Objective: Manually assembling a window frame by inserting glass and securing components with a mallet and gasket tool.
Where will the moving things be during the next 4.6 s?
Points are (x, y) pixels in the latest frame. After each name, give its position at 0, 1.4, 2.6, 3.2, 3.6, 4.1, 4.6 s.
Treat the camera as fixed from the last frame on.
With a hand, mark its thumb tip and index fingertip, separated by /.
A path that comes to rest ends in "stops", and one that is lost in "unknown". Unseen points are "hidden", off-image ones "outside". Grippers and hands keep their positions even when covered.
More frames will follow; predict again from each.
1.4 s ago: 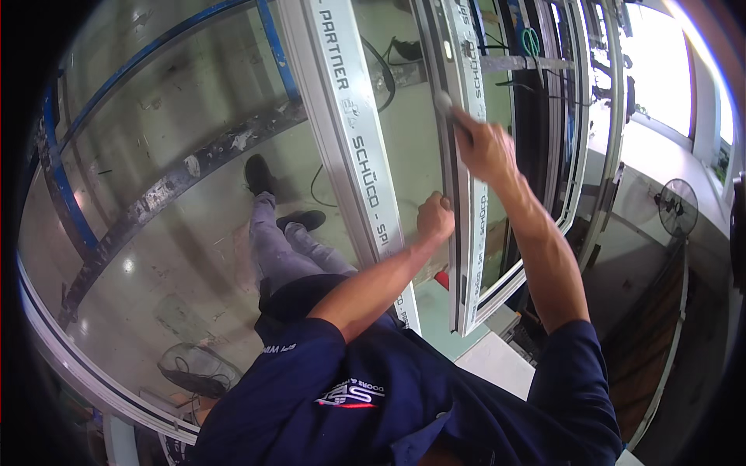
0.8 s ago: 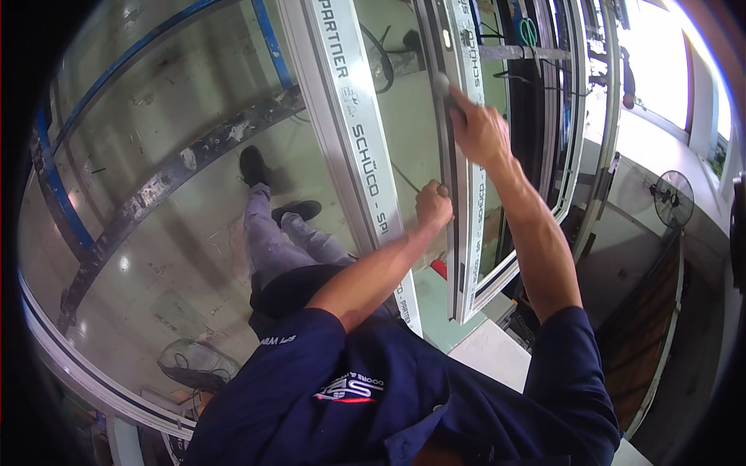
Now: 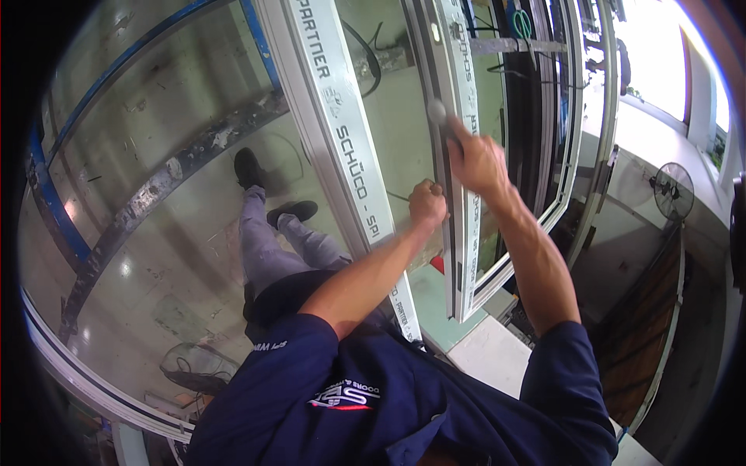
gasket roller with white wheel and black handle: (450, 130) (449, 161) (437, 133) (444, 141) (452, 99) (452, 135) (445, 129)
right hand: (452, 143)/(450, 116) (450, 174)/(451, 146) (444, 151)/(441, 128) (448, 156)/(446, 134) (451, 115)/(450, 94) (456, 152)/(452, 127) (447, 141)/(444, 118)

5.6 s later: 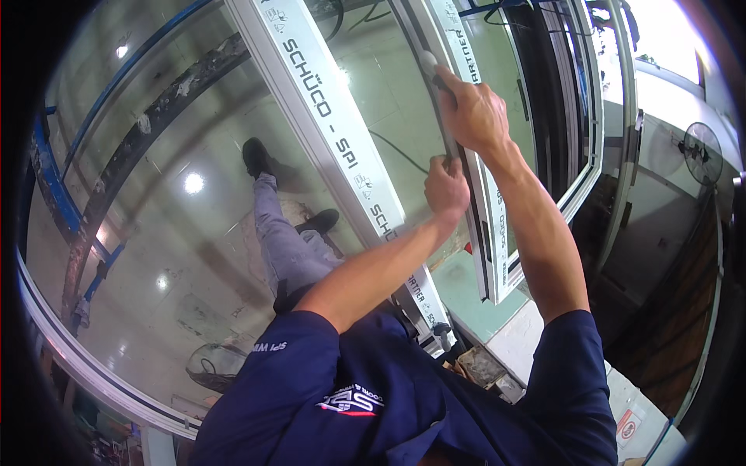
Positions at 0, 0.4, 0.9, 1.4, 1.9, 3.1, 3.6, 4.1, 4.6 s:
gasket roller with white wheel and black handle: (442, 82) (482, 164) (457, 129) (447, 143) (430, 51) (498, 242) (452, 234) (455, 239) (448, 240)
black rubber gasket strip: (450, 161) (455, 174) (453, 176) (432, 184) (456, 176) (440, 169) (442, 204) (422, 180) (423, 158)
left hand: (450, 157)/(447, 163) (453, 169)/(456, 179) (452, 169)/(454, 178) (445, 170)/(452, 170) (454, 169)/(456, 180) (442, 160)/(438, 170) (447, 201)/(442, 205) (391, 59)/(383, 68) (390, 65)/(385, 67)
right hand: (448, 103)/(440, 77) (483, 177)/(478, 148) (461, 136)/(453, 108) (444, 147)/(435, 121) (436, 64)/(428, 42) (486, 251)/(500, 242) (437, 243)/(438, 243) (446, 245)/(453, 241) (442, 247)/(451, 242)

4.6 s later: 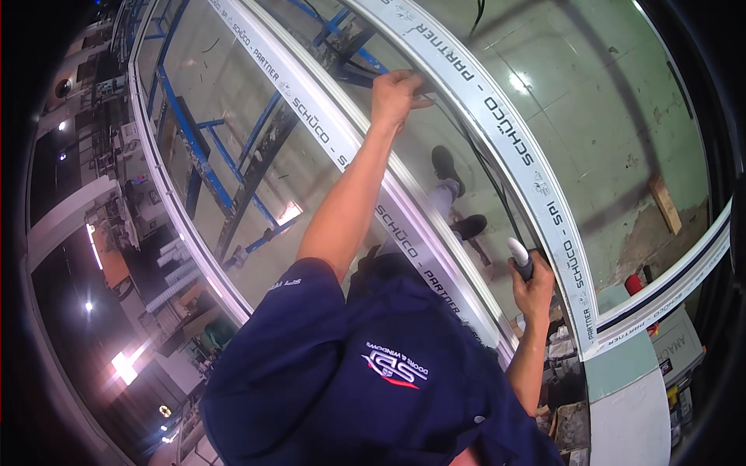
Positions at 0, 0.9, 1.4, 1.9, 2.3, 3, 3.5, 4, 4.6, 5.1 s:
gasket roller with white wheel and black handle: (522, 261) (542, 296) (519, 329) (552, 284) (558, 261) (486, 140) (463, 102) (457, 93) (435, 66) (494, 161)
black rubber gasket strip: (478, 163) (491, 202) (491, 207) (522, 213) (526, 197) (539, 194) (539, 198) (544, 198) (546, 199) (540, 196)
left hand: (421, 76)/(425, 77) (438, 86)/(448, 94) (467, 118)/(469, 119) (521, 195)/(525, 199) (525, 191)/(527, 200) (535, 194)/(539, 199) (537, 196)/(541, 206) (538, 196)/(545, 200) stops
right hand: (513, 268)/(526, 265) (519, 289)/(534, 284) (501, 318)/(520, 315) (527, 284)/(539, 276) (540, 275)/(553, 273) (497, 160)/(486, 126) (472, 114)/(461, 87) (469, 109)/(455, 83) (443, 81)/(429, 57) (500, 177)/(489, 144)

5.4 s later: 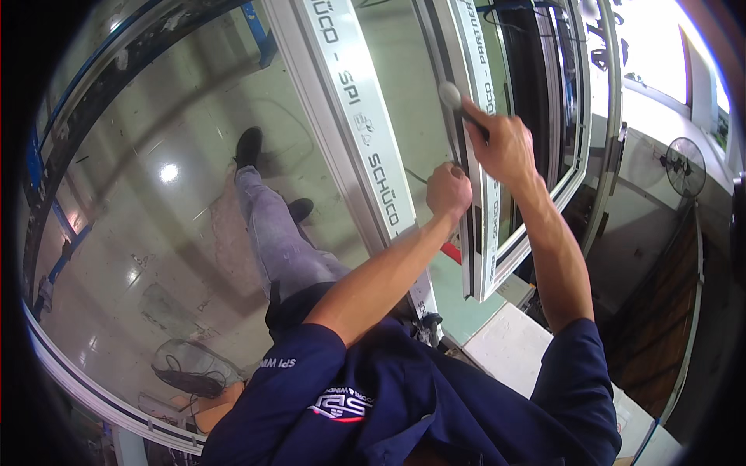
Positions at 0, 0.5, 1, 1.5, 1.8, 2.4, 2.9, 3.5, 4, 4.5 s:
gasket roller with white wheel and black handle: (465, 114) (453, 77) (449, 62) (441, 43) (467, 162) (469, 173) (467, 163) (467, 154) (458, 134) (459, 122)
black rubber gasket strip: (457, 169) (454, 169) (455, 172) (452, 172) (452, 178) (450, 198) (452, 202) stops
left hand: (454, 168)/(456, 173) (454, 167)/(453, 172) (455, 170)/(455, 176) (451, 169)/(450, 174) (456, 174)/(450, 179) (453, 192)/(459, 205) (454, 194)/(457, 212) stops
right hand: (471, 124)/(463, 99) (462, 95)/(455, 69) (456, 71)/(448, 46) (448, 53)/(440, 32) (475, 170)/(470, 141) (476, 184)/(472, 159) (471, 172)/(465, 146) (474, 166)/(468, 140) (467, 147)/(461, 121) (465, 134)/(460, 107)

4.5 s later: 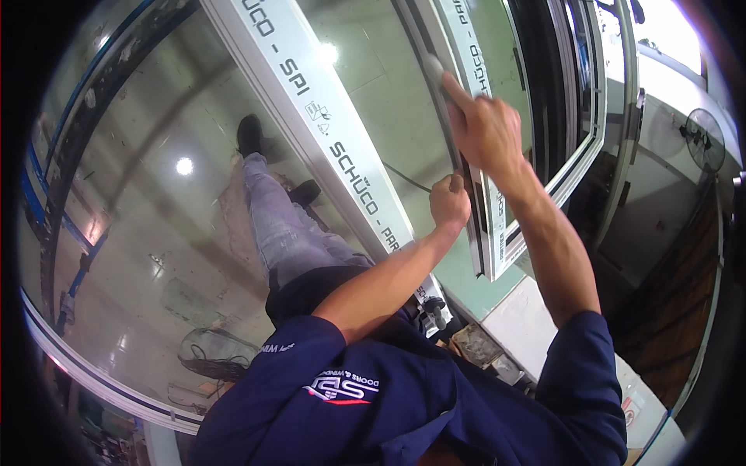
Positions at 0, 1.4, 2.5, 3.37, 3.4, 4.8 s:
gasket roller with white wheel and black handle: (446, 91) (487, 275) (480, 282) (481, 285) (480, 285) (494, 255)
black rubber gasket strip: (457, 179) (431, 187) (455, 263) (452, 261) (451, 260) (441, 219)
left hand: (458, 172)/(463, 188) (446, 195)/(436, 191) (460, 235)/(453, 239) (462, 235)/(456, 235) (462, 235)/(456, 235) (456, 236)/(453, 234)
right hand: (454, 104)/(446, 74) (480, 278)/(481, 268) (470, 282)/(468, 285) (473, 279)/(469, 279) (473, 280)/(469, 279) (491, 267)/(506, 243)

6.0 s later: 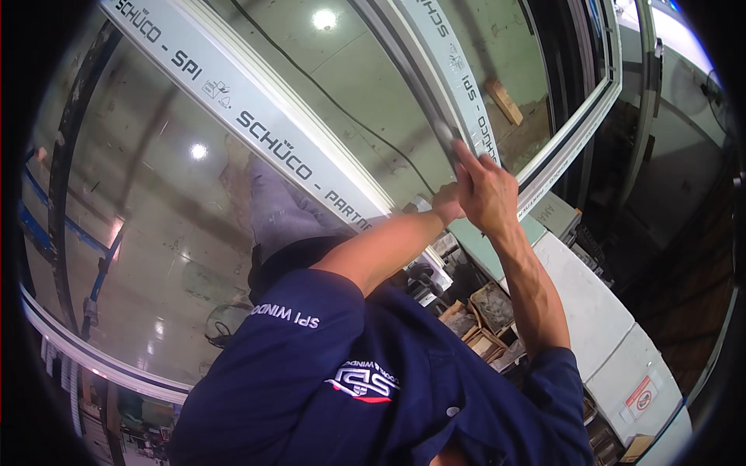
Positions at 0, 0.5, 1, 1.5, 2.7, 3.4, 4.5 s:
gasket roller with white wheel and black handle: (455, 151) (434, 109) (415, 74) (434, 115) (446, 125) (388, 25) (470, 181)
black rubber gasket strip: (436, 195) (441, 200) (447, 201) stops
right hand: (462, 167)/(455, 142) (445, 123)/(430, 95) (431, 96)/(417, 70) (449, 129)/(437, 104) (454, 140)/(443, 114) (405, 42)/(389, 19) (476, 191)/(470, 164)

